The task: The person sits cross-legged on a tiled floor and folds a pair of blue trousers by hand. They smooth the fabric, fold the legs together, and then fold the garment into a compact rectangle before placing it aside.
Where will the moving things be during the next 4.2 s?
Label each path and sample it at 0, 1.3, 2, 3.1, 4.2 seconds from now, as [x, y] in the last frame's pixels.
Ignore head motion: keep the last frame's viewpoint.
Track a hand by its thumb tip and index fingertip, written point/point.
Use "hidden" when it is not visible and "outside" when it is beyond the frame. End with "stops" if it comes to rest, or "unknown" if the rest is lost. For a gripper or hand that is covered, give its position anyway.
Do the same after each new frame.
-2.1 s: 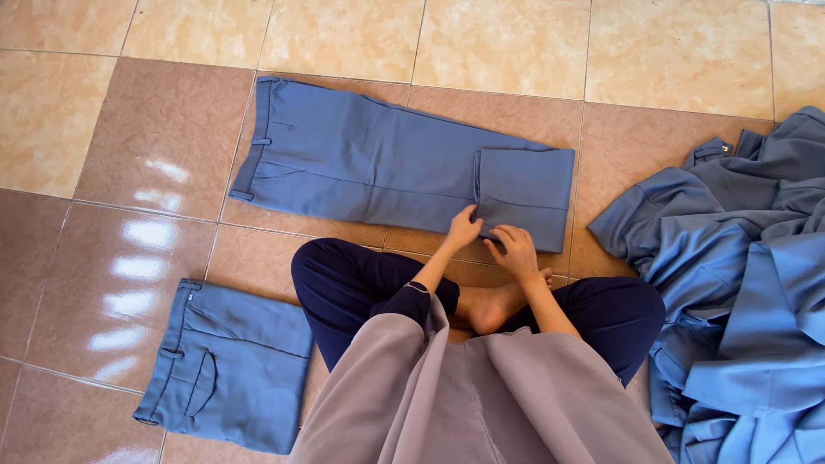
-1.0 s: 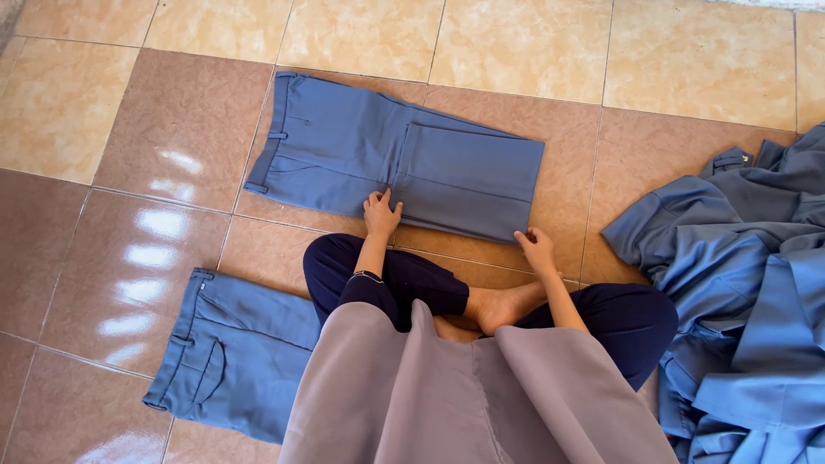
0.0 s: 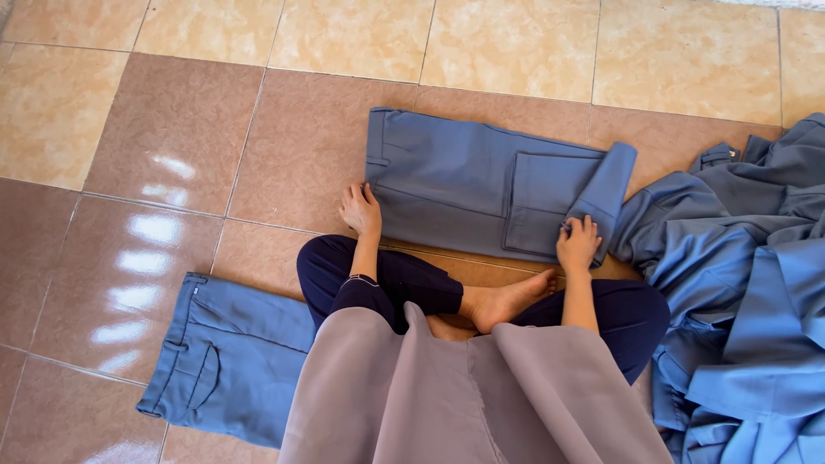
blue trousers: [487, 184] [461, 182] [434, 181] [474, 182] [470, 182]
left hand: [366, 184]/[360, 183] [480, 218]/[475, 204] [361, 195]/[340, 171] [434, 224]/[421, 211] [429, 225]/[419, 216]
right hand: [562, 227]/[568, 223] [476, 249]/[478, 233] [502, 250]/[491, 222] [528, 234]/[545, 220] [509, 237]/[533, 226]

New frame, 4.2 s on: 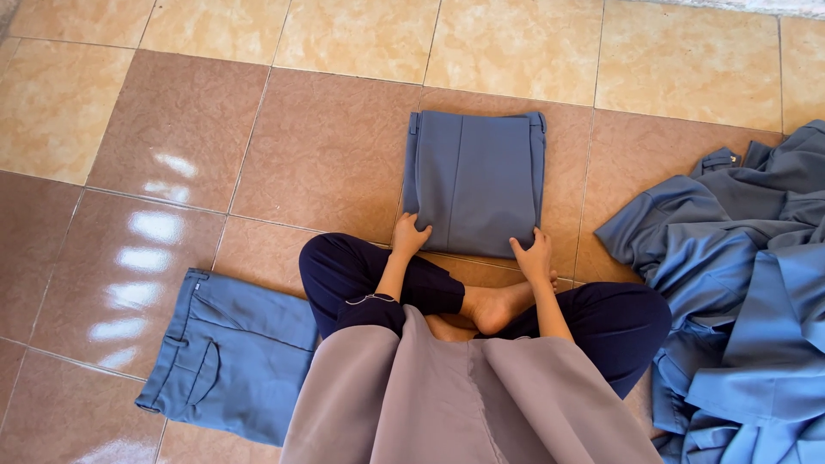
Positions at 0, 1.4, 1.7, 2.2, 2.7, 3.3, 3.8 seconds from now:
left hand: [431, 226]/[421, 217] [420, 214]/[408, 218] [417, 218]/[406, 216] [419, 220]/[408, 214] [418, 220]/[410, 215] [420, 220]/[408, 220] [467, 272]/[457, 219]
right hand: [511, 238]/[535, 229] [514, 230]/[522, 220] [515, 226]/[533, 212] [485, 223]/[493, 203] [506, 238]/[514, 231] [502, 232]/[524, 233] [512, 232]/[526, 216]

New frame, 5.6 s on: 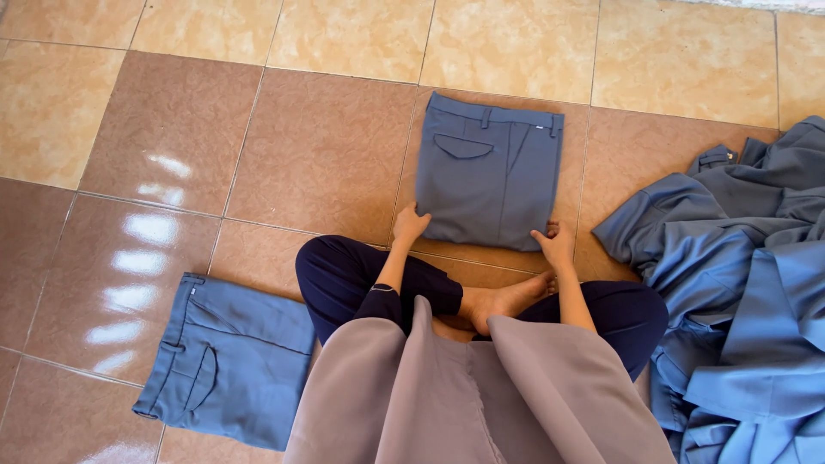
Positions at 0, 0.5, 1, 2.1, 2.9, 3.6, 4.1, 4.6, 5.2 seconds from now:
blue trousers: [489, 173] [479, 176] [478, 179] [474, 191] [480, 193] [321, 214] [203, 325] [252, 348] [248, 337]
left hand: [429, 215]/[417, 205] [415, 210]/[411, 201] [434, 225]/[422, 224] [433, 198]/[404, 198] [422, 183]/[422, 194] [215, 295]/[226, 287] outside [236, 424]/[231, 434] [233, 385]/[190, 399]
right hand: [532, 230]/[548, 222] [531, 223]/[537, 215] [517, 238]/[525, 235] [512, 210]/[538, 209] [531, 199]/[534, 194] [363, 208]/[365, 190] [218, 296]/[212, 282] [277, 320]/[286, 304] [235, 361]/[211, 344]

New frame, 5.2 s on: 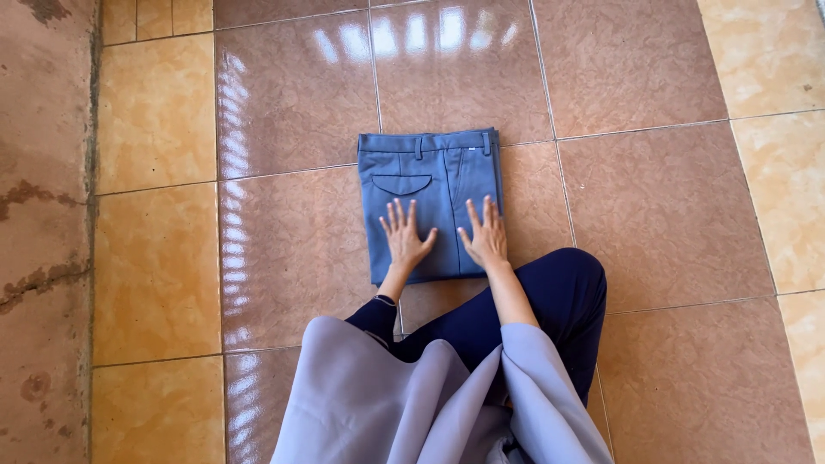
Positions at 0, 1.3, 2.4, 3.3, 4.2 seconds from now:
left hand: [435, 231]/[413, 199] [550, 225]/[556, 186] outside outside outside
right hand: [460, 228]/[469, 199] [588, 229]/[624, 200] outside outside outside

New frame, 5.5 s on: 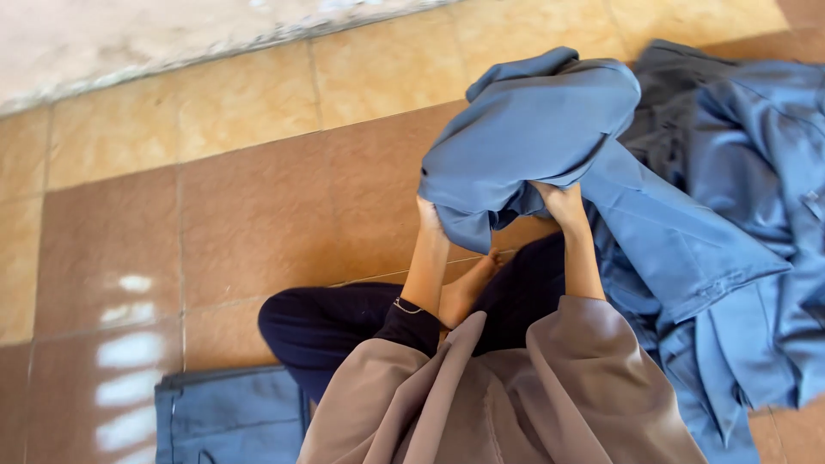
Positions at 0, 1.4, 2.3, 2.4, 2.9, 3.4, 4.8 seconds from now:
blue trousers: [548, 142] [368, 211] [365, 213] [366, 213] [367, 216] [382, 225] [376, 221]
left hand: [442, 177]/[420, 158] [416, 278]/[394, 242] [286, 241]/[292, 247] [286, 244]/[292, 252] [315, 241]/[309, 249] [316, 248]/[316, 254] [301, 217]/[284, 216]
right hand: [522, 175]/[533, 151] [431, 231]/[439, 219] [440, 220]/[440, 219] [442, 217]/[439, 215] [427, 212]/[429, 201] [443, 230]/[449, 230] [460, 175]/[466, 198]

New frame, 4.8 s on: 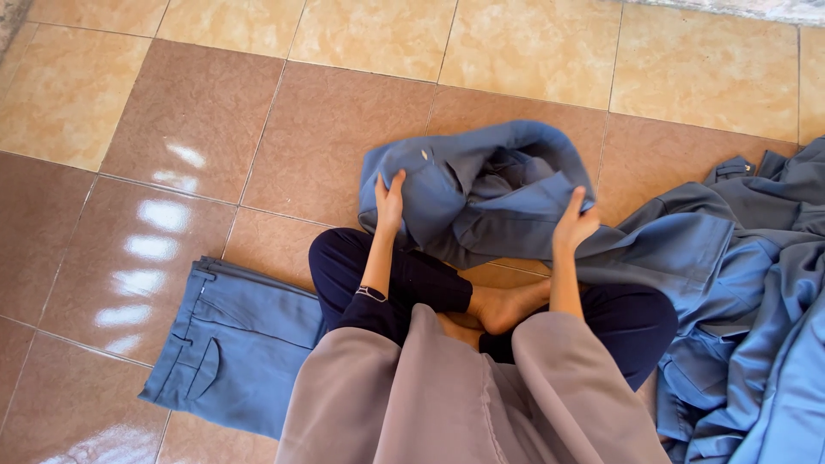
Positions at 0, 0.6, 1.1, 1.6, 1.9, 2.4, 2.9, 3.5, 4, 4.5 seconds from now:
blue trousers: [490, 200] [474, 184] [464, 172] [472, 158] [461, 171] [509, 153] [520, 164] [519, 171] [516, 168] [457, 159]
left hand: [409, 163]/[388, 154] [459, 133]/[446, 109] [456, 111]/[441, 99] [435, 82]/[416, 70] [436, 90]/[417, 78] [347, 87]/[341, 64] [314, 176]/[321, 171] [375, 179]/[337, 166] [451, 223]/[451, 197] [378, 202]/[363, 184]
right hand: [581, 187]/[572, 212] [476, 150]/[466, 133] [479, 187]/[515, 159] [495, 234]/[491, 225] [433, 247]/[449, 250] [656, 166]/[660, 153] [548, 221]/[552, 225] [539, 236]/[543, 231] [551, 245]/[559, 237] [564, 227]/[583, 226]

